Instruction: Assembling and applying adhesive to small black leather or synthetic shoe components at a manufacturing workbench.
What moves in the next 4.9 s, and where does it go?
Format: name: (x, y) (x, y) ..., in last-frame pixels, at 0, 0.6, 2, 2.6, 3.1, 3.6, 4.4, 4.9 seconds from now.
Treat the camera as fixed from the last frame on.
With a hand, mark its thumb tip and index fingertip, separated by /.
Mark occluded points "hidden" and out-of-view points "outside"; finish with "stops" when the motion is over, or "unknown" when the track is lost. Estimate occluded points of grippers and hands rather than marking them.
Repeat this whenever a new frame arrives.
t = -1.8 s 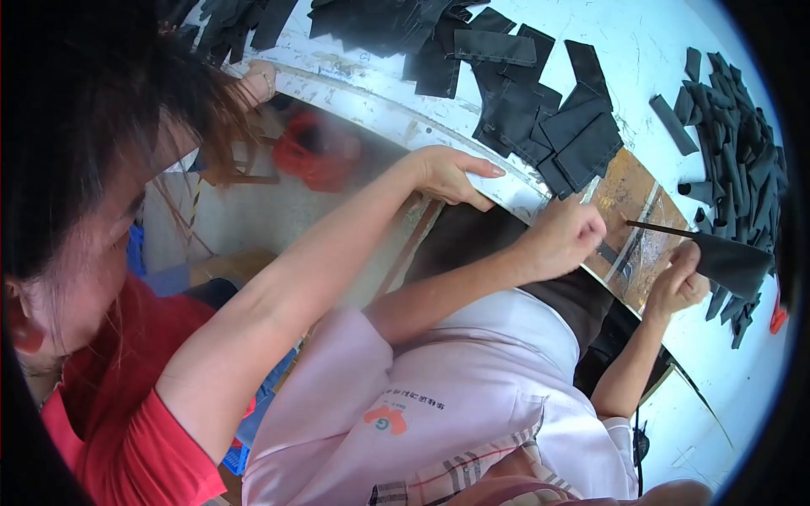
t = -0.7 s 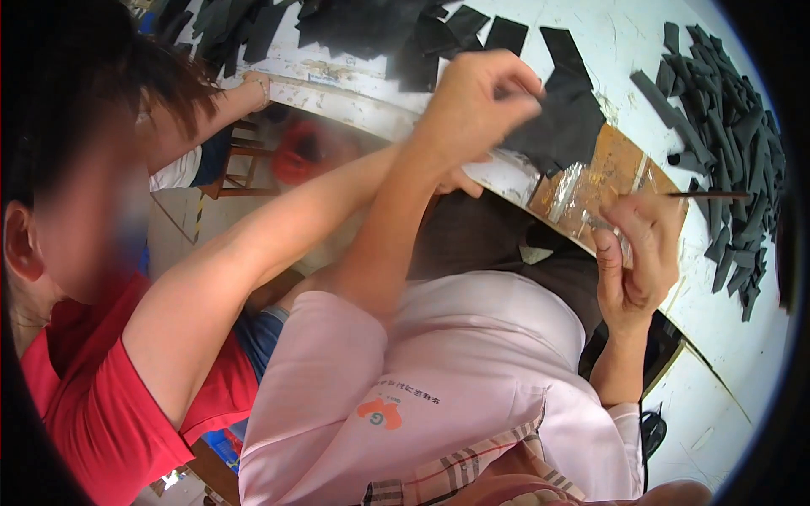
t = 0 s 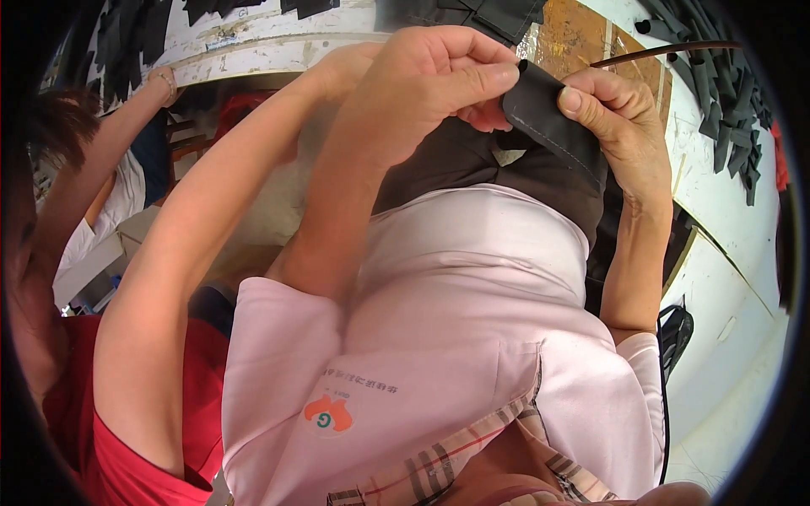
black fabric sleeve piece: (552, 123) (537, 127) (553, 30) (525, 91) (549, 85) (541, 76) (577, 83) (568, 82)
left hand: (508, 69)/(519, 72) (504, 92)/(509, 90) (556, 83)/(552, 48) (504, 93)/(498, 59) (543, 94)/(548, 59) (530, 78)/(539, 62) (557, 105)/(573, 45) (552, 67)/(557, 56)
right hand: (560, 97)/(556, 101) (548, 109)/(541, 109) (560, 75)/(563, 66) (547, 84)/(542, 98) (579, 71)/(574, 80) (556, 61)/(562, 70) (614, 72)/(604, 70) (595, 67)/(585, 75)

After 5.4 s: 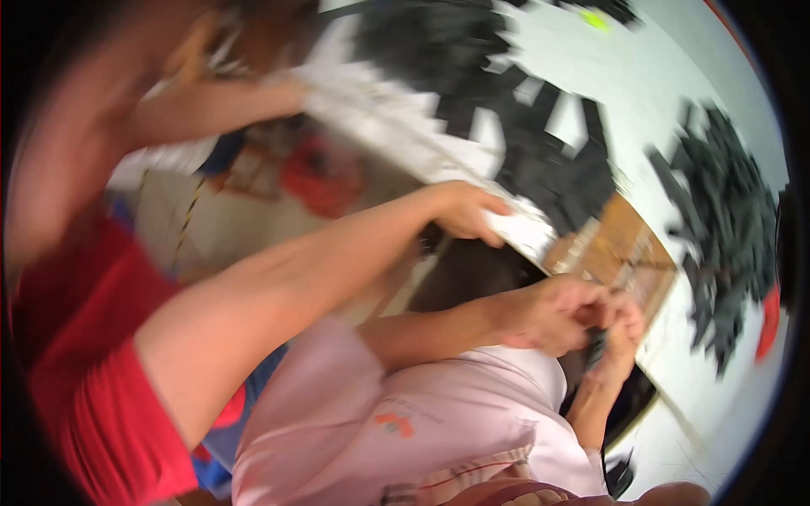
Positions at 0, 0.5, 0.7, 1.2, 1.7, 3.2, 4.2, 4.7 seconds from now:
black fabric sleeve piece: (595, 345) (716, 290) (722, 250) (708, 280) (680, 259) (697, 242) hidden hidden
black fabric sleeve piece: (592, 123) (592, 123) (592, 123) (592, 123) (592, 123) (592, 123) (608, 90) (634, 278)
left hand: (578, 351)/(593, 327) (716, 256)/(722, 256) (717, 228)/(721, 224) (699, 270)/(702, 248) (667, 234)/(674, 238) (713, 218)/(717, 226) (598, 87)/(584, 80) (628, 262)/(638, 236)
right hand: (619, 319)/(602, 317) (737, 305)/(720, 310) (739, 260)/(720, 266) (693, 249)/(688, 236) (675, 246)/(663, 256) (672, 258)/(668, 272) (663, 289)/(645, 298) (630, 279)/(621, 278)

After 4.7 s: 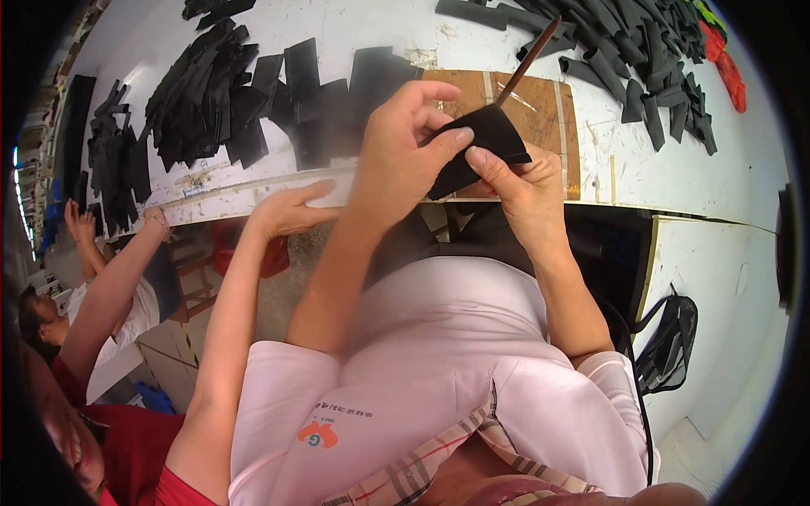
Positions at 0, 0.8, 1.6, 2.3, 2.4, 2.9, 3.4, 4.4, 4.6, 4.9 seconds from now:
black fabric sleeve piece: (481, 147) (468, 159) (422, 137) (455, 122) (454, 136) (474, 166) (514, 162) (526, 64) (556, 61) (533, 83)
left hand: (462, 136)/(457, 101) (454, 154)/(454, 153) (455, 161)/(455, 156) (456, 159)/(452, 150) (467, 164)/(463, 150) (470, 184)/(470, 151) (509, 167)/(509, 144) (487, 69)/(493, 48) (516, 62)/(519, 43) (504, 89)/(508, 75)
right hand: (475, 153)/(470, 158) (487, 178)/(502, 178) (483, 166)/(481, 155) (499, 151)/(484, 151) (498, 153)/(488, 156) (497, 163)/(496, 171) (527, 158)/(527, 165) (521, 69)/(516, 89) (544, 77)/(534, 70) (531, 88)/(524, 85)

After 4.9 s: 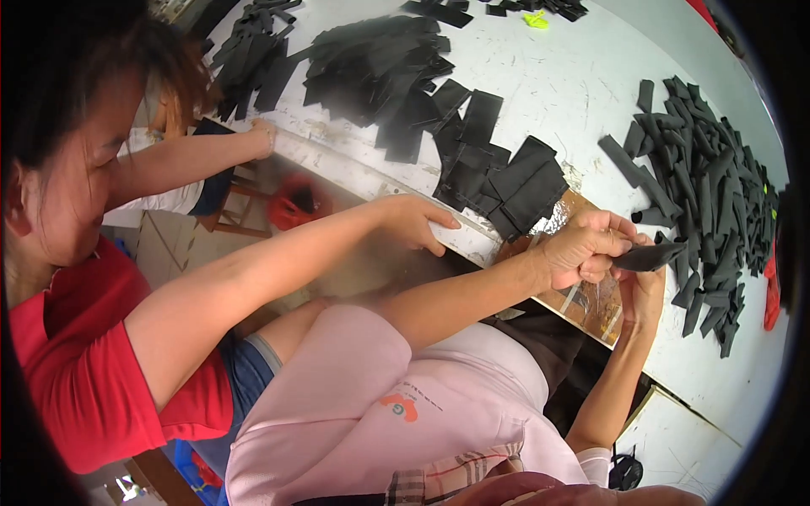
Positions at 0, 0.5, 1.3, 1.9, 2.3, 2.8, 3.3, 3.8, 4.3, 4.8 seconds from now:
black fabric sleeve piece: (648, 257) (659, 231) (651, 249) (662, 260) (659, 240) (656, 245) (664, 251) (669, 260) (661, 241) (662, 232)
left hand: (625, 245)/(631, 235) (626, 216)/(635, 209) (621, 234)/(626, 220) (657, 243)/(659, 239) (639, 237)/(643, 226) (653, 262)/(657, 251) (675, 257)/(678, 251) (689, 240)/(687, 242) (673, 216)/(669, 217) (626, 204)/(620, 211)
right hand: (638, 252)/(633, 245) (649, 236)/(640, 230) (635, 251)/(631, 240) (632, 273)/(649, 254) (634, 252)/(635, 253) (626, 254)/(622, 270) (635, 258)/(632, 269) (634, 257)/(631, 275) (627, 254)/(625, 262) (633, 252)/(636, 249)

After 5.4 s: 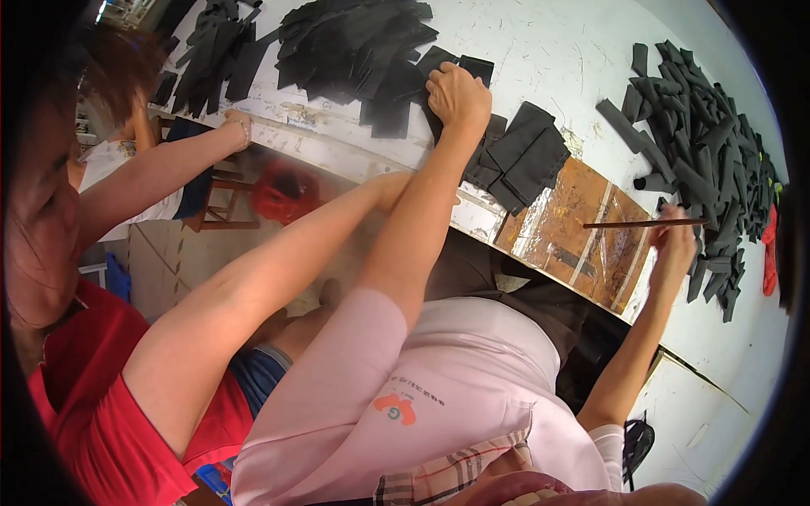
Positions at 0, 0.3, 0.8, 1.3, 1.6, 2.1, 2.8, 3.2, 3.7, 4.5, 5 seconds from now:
black fabric sleeve piece: (476, 71) (481, 60) (552, 203) (571, 246) (572, 252) (560, 253) (553, 226) (547, 216) (568, 235) (593, 247) (583, 245)
left hand: (468, 83)/(450, 75) (474, 69)/(464, 70) (535, 210)/(516, 218) (538, 231)/(543, 219) (540, 236)/(536, 226) (546, 248)/(548, 239) (566, 260)/(564, 255) (552, 247)/(553, 237) (549, 246)/(551, 237) (575, 273)/(587, 226) (560, 250)/(565, 242)
right hand: (678, 210)/(664, 208) (617, 251)/(606, 253) (559, 231)/(559, 212) (578, 250)/(571, 251) (572, 250)/(582, 258) (575, 276)/(580, 252) (569, 269)/(577, 259) (567, 255)/(570, 246) (580, 259)/(572, 255) (609, 267)/(599, 266) (587, 258)/(586, 265)

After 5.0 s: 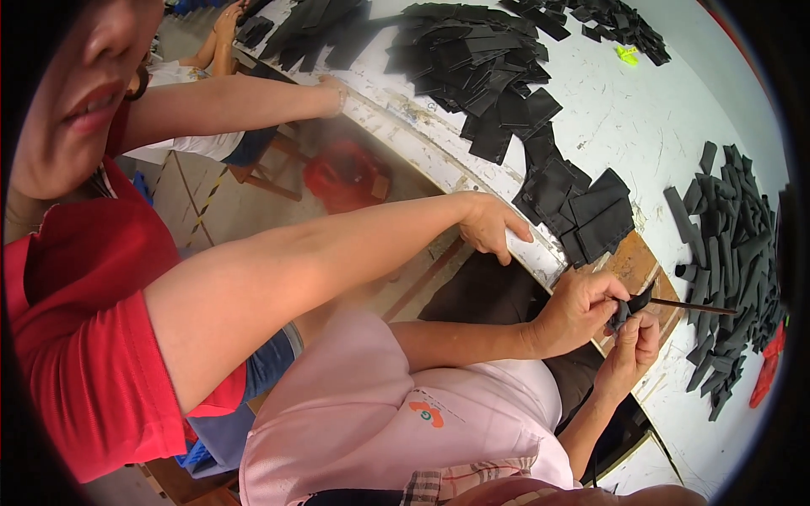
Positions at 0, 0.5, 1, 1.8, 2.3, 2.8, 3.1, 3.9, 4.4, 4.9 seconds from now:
black fabric sleeve piece: (629, 307) (615, 362) (703, 327) (690, 304) (708, 299) (709, 304) (692, 304) (704, 297) (753, 304) hidden
left hand: (611, 307)/(618, 300) (609, 358)/(642, 345) (711, 312)/(716, 310) (688, 305)/(696, 280) (706, 301)/(717, 286) (713, 317)/(720, 306) (700, 325)/(708, 312) (726, 282)/(728, 283) (660, 189)/(659, 190) (607, 205)/(600, 191)
right hand: (630, 320)/(626, 326) (640, 348)/(630, 350) (717, 332)/(706, 337) (689, 284)/(676, 287) (704, 314)/(702, 316) (684, 309)/(680, 314) (668, 304)/(660, 312) (681, 309)/(680, 304) (746, 316)/(727, 303) (648, 325)/(626, 332)

